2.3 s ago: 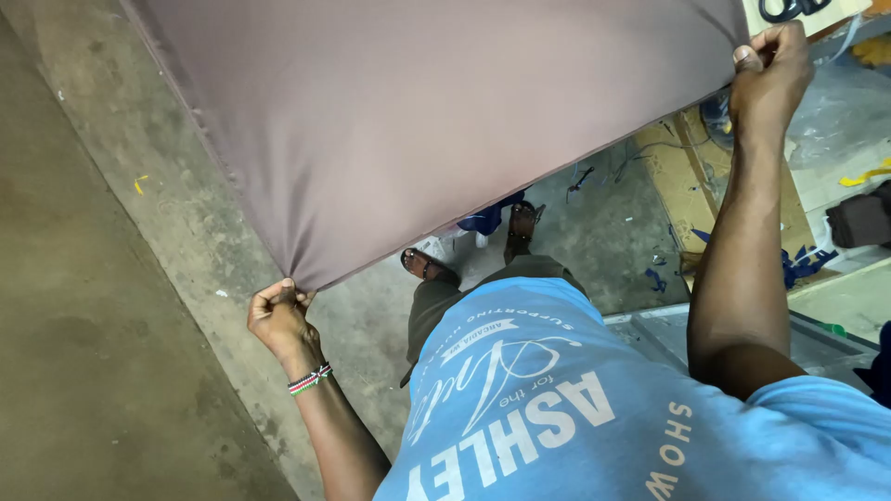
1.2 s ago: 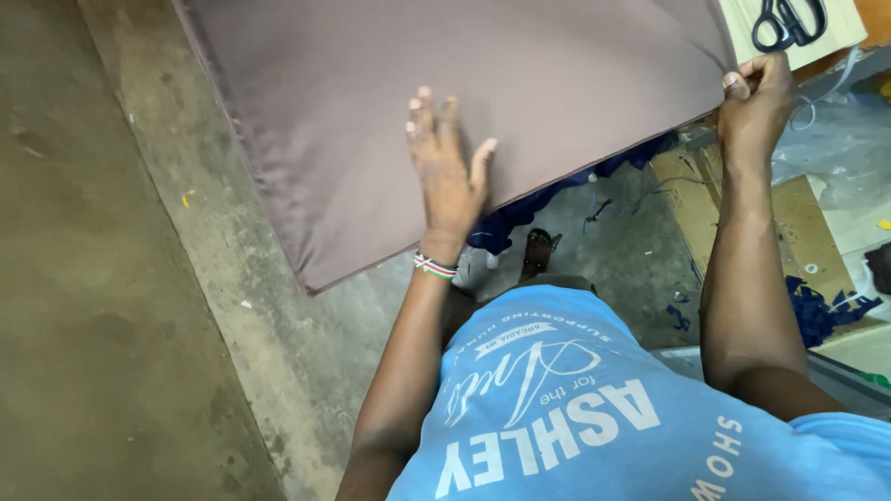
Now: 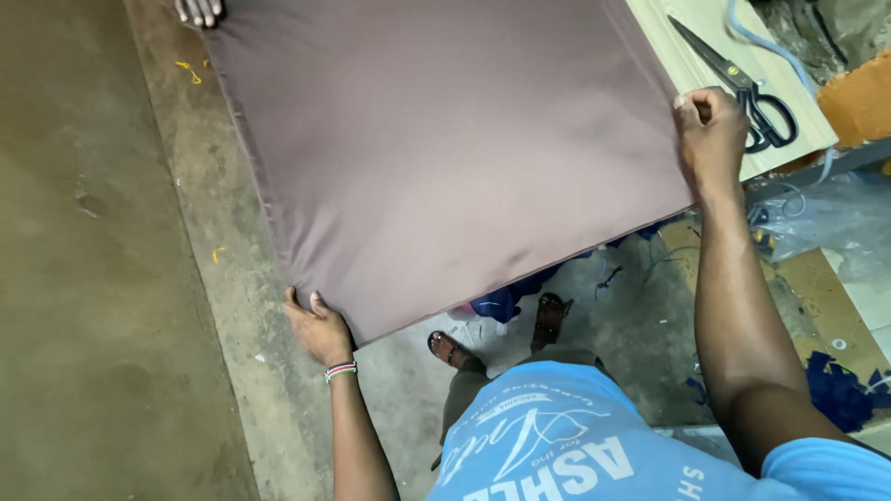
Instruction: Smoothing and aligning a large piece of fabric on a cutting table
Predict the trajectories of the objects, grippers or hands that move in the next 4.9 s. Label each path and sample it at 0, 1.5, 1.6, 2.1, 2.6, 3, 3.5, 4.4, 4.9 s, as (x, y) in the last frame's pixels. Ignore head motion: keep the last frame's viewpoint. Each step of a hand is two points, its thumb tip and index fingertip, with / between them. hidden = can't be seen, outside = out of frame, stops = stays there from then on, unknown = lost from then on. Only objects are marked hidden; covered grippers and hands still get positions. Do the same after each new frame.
mauve fabric sheet: (439, 146) (413, 88) (417, 84) (455, 31) (463, 24) (467, 17) (463, 28) (443, 28) (451, 12)
left hand: (311, 298)/(292, 291) (606, 138)/(582, 105) (667, 126)/(643, 84) (692, 104)/(671, 72) (693, 105)/(671, 78) (695, 100)/(677, 69) (700, 97)/(684, 61) (712, 109)/(688, 57) (735, 98)/(712, 62)
right hand: (681, 100)/(681, 103) (678, 104)/(685, 100) (680, 99)/(688, 94) (663, 65)/(662, 42) (646, 44)/(644, 24) (633, 22)/outside outside outside outside

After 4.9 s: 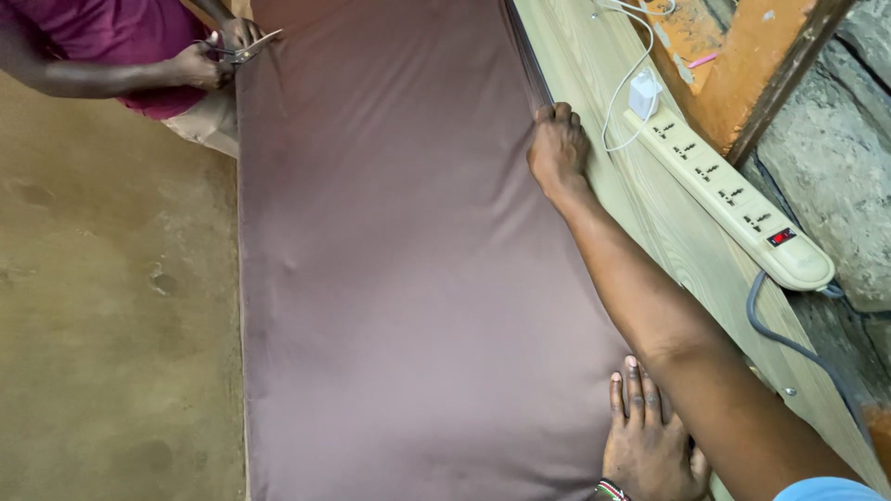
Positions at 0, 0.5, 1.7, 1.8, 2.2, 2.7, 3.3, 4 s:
mauve fabric sheet: (418, 271) (402, 263) (383, 322) (361, 348) (366, 379) (343, 457) (284, 473) (336, 497)
left hand: (703, 449)/(686, 384) (693, 424)/(659, 365) unknown
right hand: (543, 133)/(542, 119) (534, 118)/(526, 85) (544, 279)/(551, 235) (549, 279)/(560, 236) (580, 414)/(594, 368) (562, 425)/(574, 378) (548, 422)/(561, 374) (565, 426)/(576, 379)

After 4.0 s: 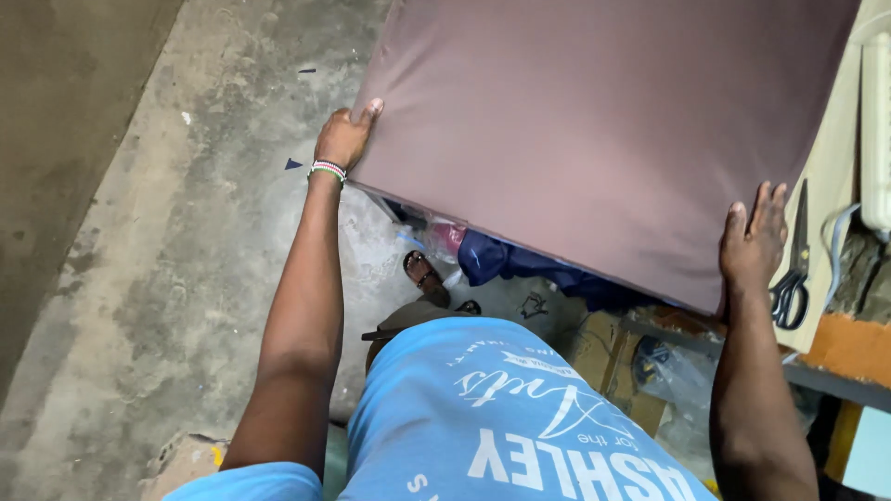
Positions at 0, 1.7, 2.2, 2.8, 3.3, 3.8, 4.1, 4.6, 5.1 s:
mauve fabric sheet: (599, 118) (524, 47) stops
mauve fabric sheet: hidden hidden outside outside outside outside outside (242, 164) (209, 194)
left hand: (378, 101)/(357, 127) (239, 349)/(244, 355) (298, 282)/(301, 283) (299, 298)/(290, 302) (252, 292)/(250, 299) (54, 114)/(106, 110) outside (124, 287)/(128, 305) (33, 287)/(32, 317)
right hand: (740, 207)/(767, 183) (402, 307)/(400, 304) (389, 310)/(389, 313) (424, 321)/(417, 323) (416, 304)/(411, 295) (269, 168)/(276, 139) outside (267, 204)/(275, 180) (234, 273)/(264, 242)

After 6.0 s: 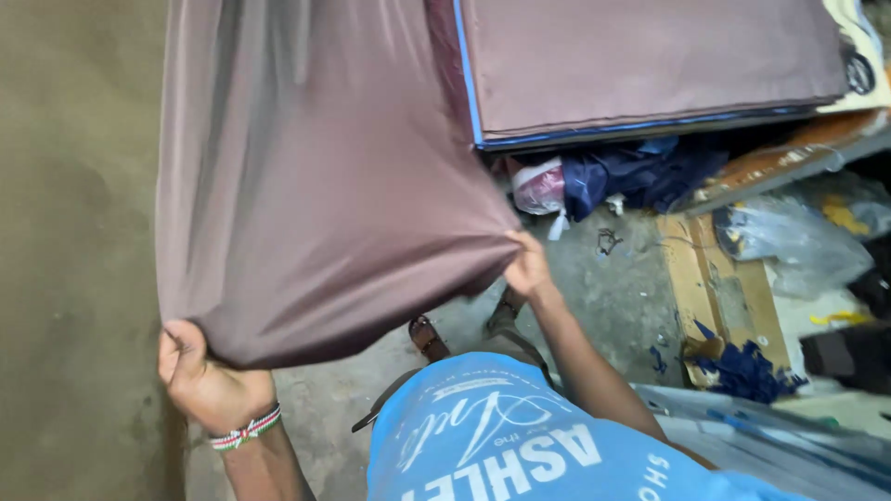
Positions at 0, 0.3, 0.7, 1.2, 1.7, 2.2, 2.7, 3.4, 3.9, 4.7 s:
mauve fabric sheet: (327, 181) (333, 169) (339, 159) (400, 82) (409, 87) (405, 72) (400, 107) (403, 100) (392, 122) (386, 102)
left hand: (172, 312)/(183, 287) (86, 268)/(104, 253) (162, 253)/(172, 247) (383, 154)/(354, 147) (398, 193)/(387, 180) (435, 165)/(434, 164) (429, 183)/(426, 178) (429, 197)/(437, 201) (426, 199)/(436, 197) (417, 203)/(422, 210)
right hand: (505, 233)/(501, 225) (563, 231)/(544, 223) (497, 261)/(491, 255) (440, 271)/(450, 273) (487, 202)/(489, 200) (436, 225)/(442, 220) (452, 210)/(463, 202) (448, 203)/(452, 195) (444, 213)/(444, 206) (422, 230)/(434, 235)

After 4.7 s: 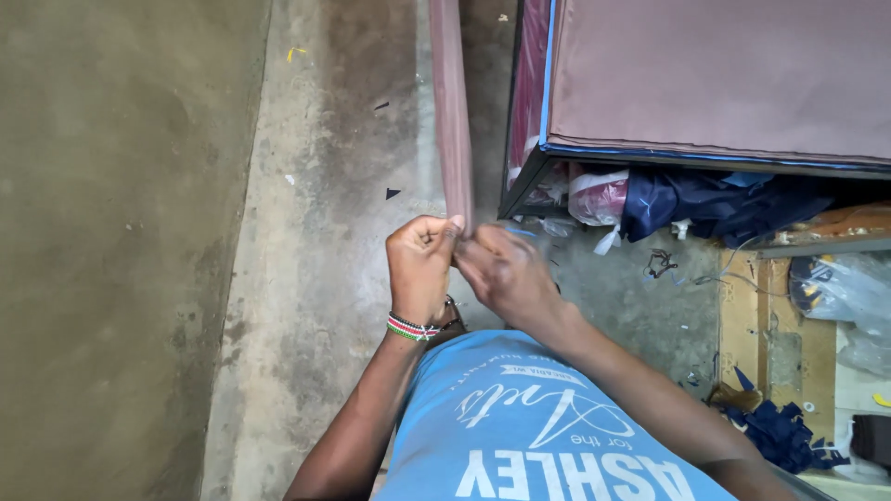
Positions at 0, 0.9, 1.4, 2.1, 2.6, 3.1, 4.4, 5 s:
mauve fabric sheet: (451, 111) (453, 95) (445, 70) (452, 98) (464, 97) (457, 108) (457, 118) (424, 93)
left hand: (460, 223)/(463, 230) (422, 207)/(432, 222) (466, 230)/(475, 234) (406, 173)/(414, 173) (415, 194)/(414, 189) (377, 209)/(385, 206) (377, 238)/(385, 240) (370, 237)/(370, 252)
right hand: (458, 254)/(469, 261) (462, 181)/(447, 178) (461, 204)/(456, 193) (490, 168)/(491, 173) (443, 207)/(439, 204) (418, 228)/(427, 237) (410, 255)/(425, 270) (402, 276)/(384, 274)

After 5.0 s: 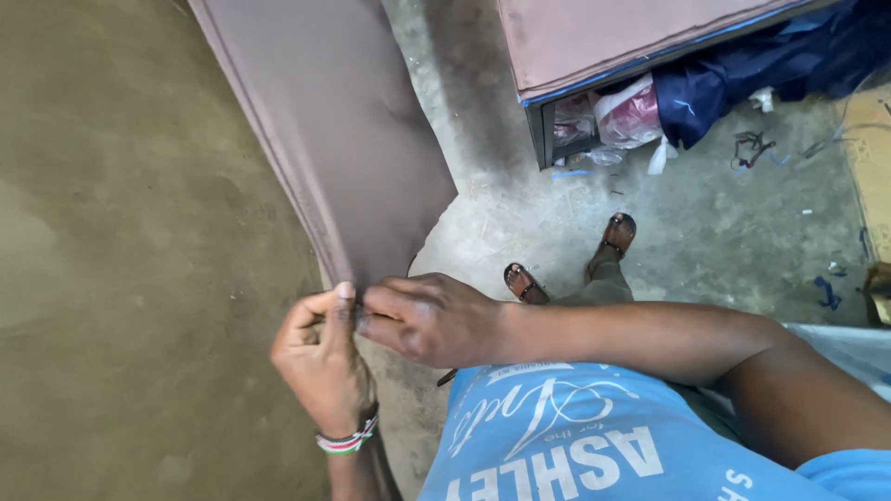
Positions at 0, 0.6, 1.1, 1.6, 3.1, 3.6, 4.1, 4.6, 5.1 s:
mauve fabric sheet: (334, 139) (135, 141) outside outside outside outside outside outside outside
right hand: (379, 316)/(360, 321) (386, 175)/(379, 173) (644, 29)/(653, 57) outside outside outside outside outside outside

